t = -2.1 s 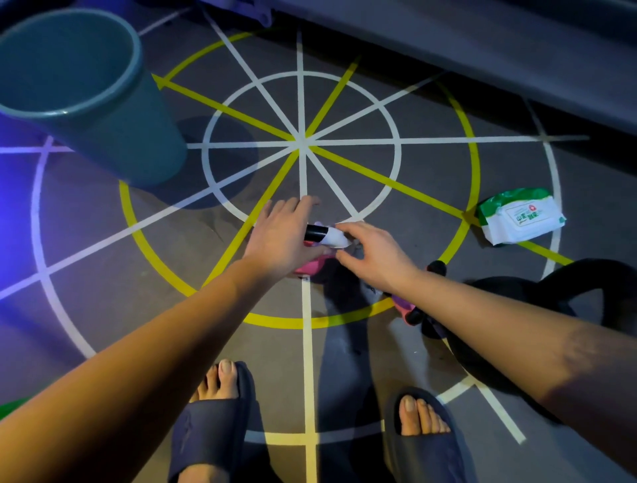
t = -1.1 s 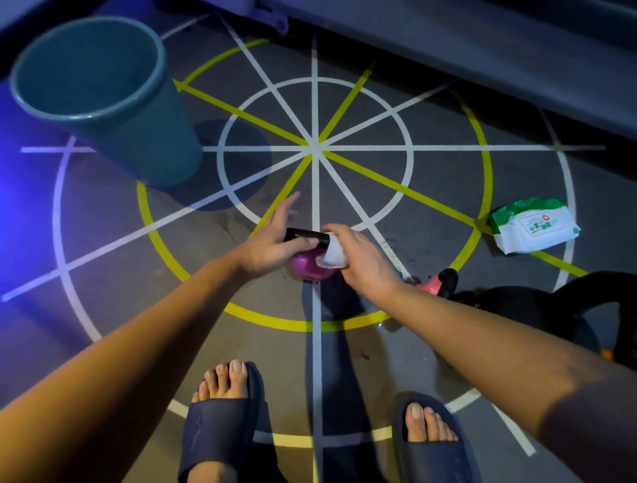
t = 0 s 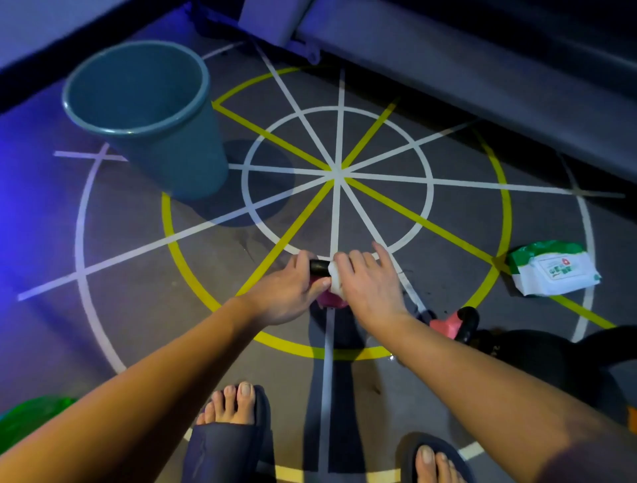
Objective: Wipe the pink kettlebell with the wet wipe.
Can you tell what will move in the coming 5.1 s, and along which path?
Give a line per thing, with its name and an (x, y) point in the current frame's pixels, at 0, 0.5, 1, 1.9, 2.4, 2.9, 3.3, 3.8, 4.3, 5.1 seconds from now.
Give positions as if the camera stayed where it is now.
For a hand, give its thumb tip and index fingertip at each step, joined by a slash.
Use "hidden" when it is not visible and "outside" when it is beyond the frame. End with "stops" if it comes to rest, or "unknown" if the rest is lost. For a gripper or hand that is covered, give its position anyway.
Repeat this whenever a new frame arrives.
pink kettlebell with black handle: (324, 284) (331, 284) (325, 284) (329, 298) (340, 290) (327, 289) (339, 282) (327, 283) (332, 282) (332, 287)
white wet wipe: (335, 279) (350, 281) (344, 279) (314, 271) (343, 267) (304, 282) (323, 269) (297, 285) (306, 287) (305, 293)
left hand: (328, 280)/(315, 268) (321, 279)/(315, 272) (305, 280)/(302, 274) (326, 301)/(319, 266) (336, 270)/(335, 251) (297, 293)/(285, 291) (334, 284)/(317, 243) (299, 282)/(298, 272) (323, 281)/(316, 269) (322, 287)/(310, 277)
right hand: (353, 281)/(347, 265) (379, 277)/(363, 254) (365, 272)/(352, 253) (332, 306)/(321, 249) (368, 277)/(363, 244) (360, 282)/(353, 263) (377, 274)/(373, 259) (367, 272)/(355, 259) (376, 273)/(368, 259) (378, 273)/(366, 259)

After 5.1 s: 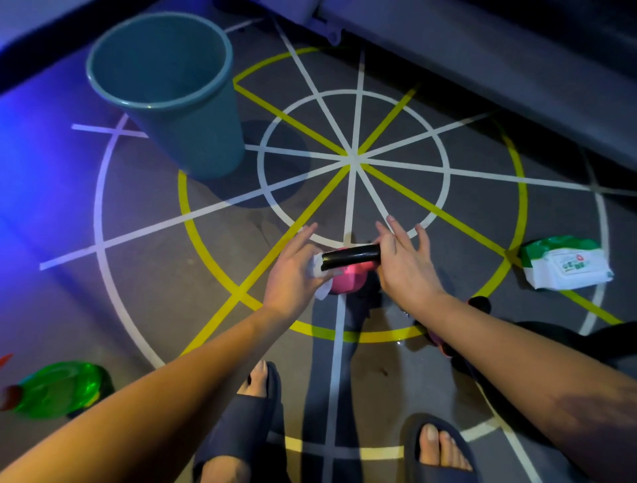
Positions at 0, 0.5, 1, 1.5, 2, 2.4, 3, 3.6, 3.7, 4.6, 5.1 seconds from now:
pink kettlebell with black handle: (347, 271) (349, 268) (346, 267) (334, 246) (292, 199) stops
small pink kettlebell with black handle: (443, 337) (443, 337) (443, 337) (443, 337) (443, 337) (443, 337) (443, 337) (443, 337) (443, 337) (452, 343) outside
white wet wipe: (320, 275) (326, 277) (314, 275) (306, 270) (277, 228) (266, 231) (457, 224) outside outside outside outside
left hand: (338, 270)/(326, 260) (340, 261)/(330, 255) (331, 265)/(321, 250) (313, 253)/(300, 250) (275, 214)/(260, 214) (252, 206)/(244, 225) (450, 177)/(428, 195) (558, 295)/(530, 295) (509, 346)/(484, 345) (490, 347)/(470, 349) outside
right hand: (393, 259)/(382, 245) (392, 259)/(383, 243) (374, 258)/(375, 236) (357, 220)/(348, 222) (309, 173)/(298, 176) (334, 182)/(318, 151) (444, 224)/(449, 222) outside outside outside outside

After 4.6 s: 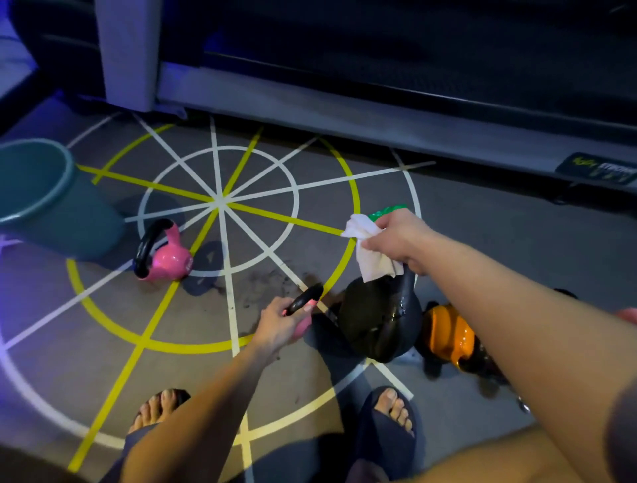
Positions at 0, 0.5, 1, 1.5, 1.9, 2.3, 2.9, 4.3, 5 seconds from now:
small pink kettlebell with black handle: (302, 313) (223, 204) (126, 138) (99, 122) (65, 136) (63, 127) (112, 138) (151, 174) (138, 159)
white wet wipe: (369, 249) (328, 127) (241, 108) (135, 101) (122, 83) (131, 55) outside (62, 66) (101, 44)
left hand: (312, 304)/(305, 311) (206, 212)/(216, 186) (56, 127)/(26, 46) (14, 110)/outside outside outside (21, 136)/outside (96, 153)/(81, 88) (50, 148)/outside
right hand: (363, 243)/(369, 234) (322, 124)/(327, 130) (243, 110)/(222, 110) (141, 98)/(113, 105) (136, 92)/(101, 93) (169, 118)/(109, 77) (140, 97)/outside (103, 108)/(95, 32) (194, 124)/outside

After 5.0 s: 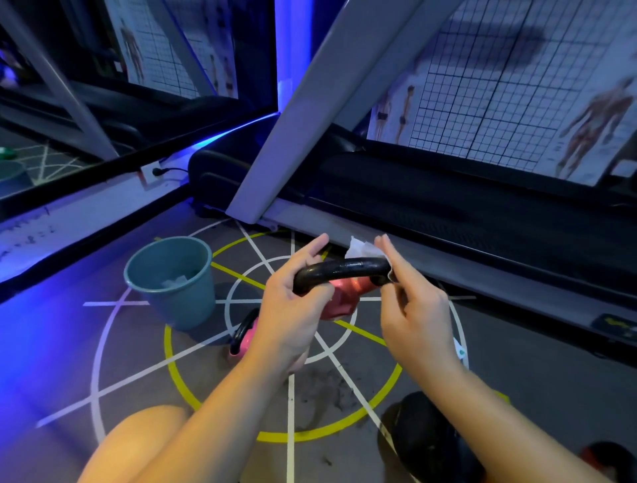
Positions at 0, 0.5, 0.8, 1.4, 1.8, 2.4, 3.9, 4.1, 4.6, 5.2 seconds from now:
small pink kettlebell with black handle: (340, 289) (330, 301) (331, 300) (331, 299) (338, 282) (350, 288) (331, 291) (317, 293) (335, 293) (327, 277)
white wet wipe: (363, 250) (347, 266) (353, 276) (346, 285) (367, 267) (378, 252) (333, 253) (323, 251) (340, 267) (344, 238)
left hand: (331, 287)/(334, 240) (330, 292)/(334, 264) (328, 292)/(334, 262) (338, 296)/(337, 262) (366, 307)/(341, 261) (377, 319)/(345, 251) (355, 320)/(329, 282) (348, 312)/(331, 269) (350, 327)/(327, 292) (341, 311)/(322, 269)
right hand: (393, 285)/(388, 235) (370, 289)/(355, 241) (376, 281)/(353, 249) (368, 291)/(350, 261) (385, 253)/(372, 246) (402, 262)/(394, 229) (356, 273)/(333, 246) (334, 289)/(311, 264) (369, 268)/(346, 240) (378, 264)/(357, 217)

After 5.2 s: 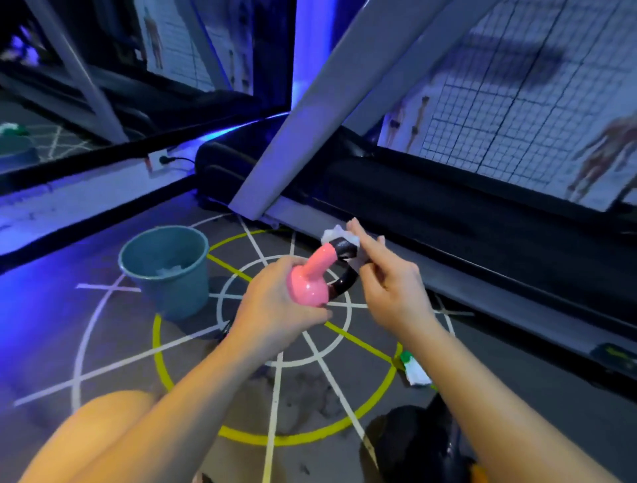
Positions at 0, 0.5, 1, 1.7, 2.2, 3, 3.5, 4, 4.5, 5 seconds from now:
small pink kettlebell with black handle: (317, 278) (309, 251) (303, 246) (298, 235) (305, 239) (321, 239) (311, 273) (294, 267) (303, 278) (311, 290)
white wet wipe: (339, 239) (358, 220) (354, 207) (347, 218) (353, 233) (377, 231) (339, 258) (339, 259) (323, 280) (331, 293)
left hand: (329, 314)/(313, 269) (337, 294)/(312, 244) (340, 287)/(318, 245) (341, 275)/(318, 247) (344, 282)/(325, 244) (336, 243)/(316, 234) (330, 261)/(346, 275) (319, 266)/(308, 256) (324, 277)/(323, 272) (341, 288)/(343, 299)
right hand: (372, 268)/(354, 218) (376, 252)/(372, 198) (366, 262)/(376, 194) (345, 256)/(367, 205) (376, 241)/(378, 200) (382, 226)/(367, 217) (323, 267)/(332, 232) (342, 268)/(328, 263) (323, 293)/(309, 299) (335, 319)/(317, 307)

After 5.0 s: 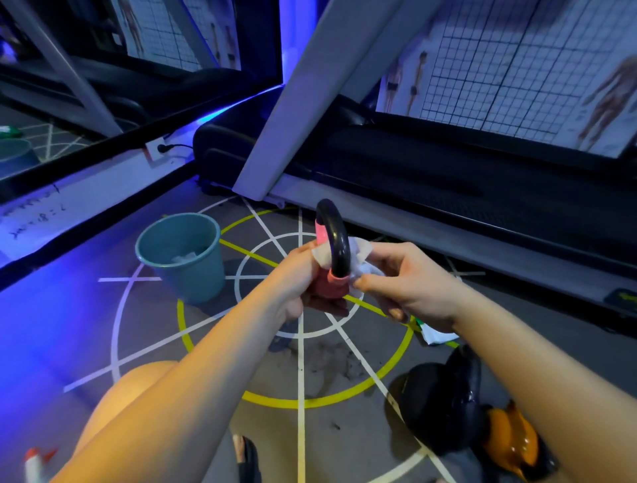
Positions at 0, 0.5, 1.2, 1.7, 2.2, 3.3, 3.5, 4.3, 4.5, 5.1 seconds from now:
small pink kettlebell with black handle: (332, 259) (333, 263) (341, 268) (332, 262) (338, 269) (342, 268) (349, 273) (367, 296) (352, 278) (345, 277)
white wet wipe: (353, 260) (350, 263) (347, 297) (345, 292) (345, 308) (350, 304) (350, 299) (354, 328) (353, 317) (343, 325)
left hand: (362, 255)/(364, 265) (359, 250)/(357, 264) (342, 257)/(344, 259) (342, 252)/(351, 253) (341, 257)/(341, 258) (348, 258)/(348, 254) (351, 267)/(358, 255) (338, 288)/(386, 235) (346, 285)/(350, 220) (339, 288)/(350, 212)
right hand: (359, 284)/(342, 274) (369, 291)/(336, 287) (373, 313)/(352, 306) (351, 327)/(349, 296) (364, 334)/(347, 306) (379, 323)/(353, 306) (380, 318)/(356, 304) (381, 306)/(391, 300) (385, 300)/(392, 302) (378, 305)/(382, 323)

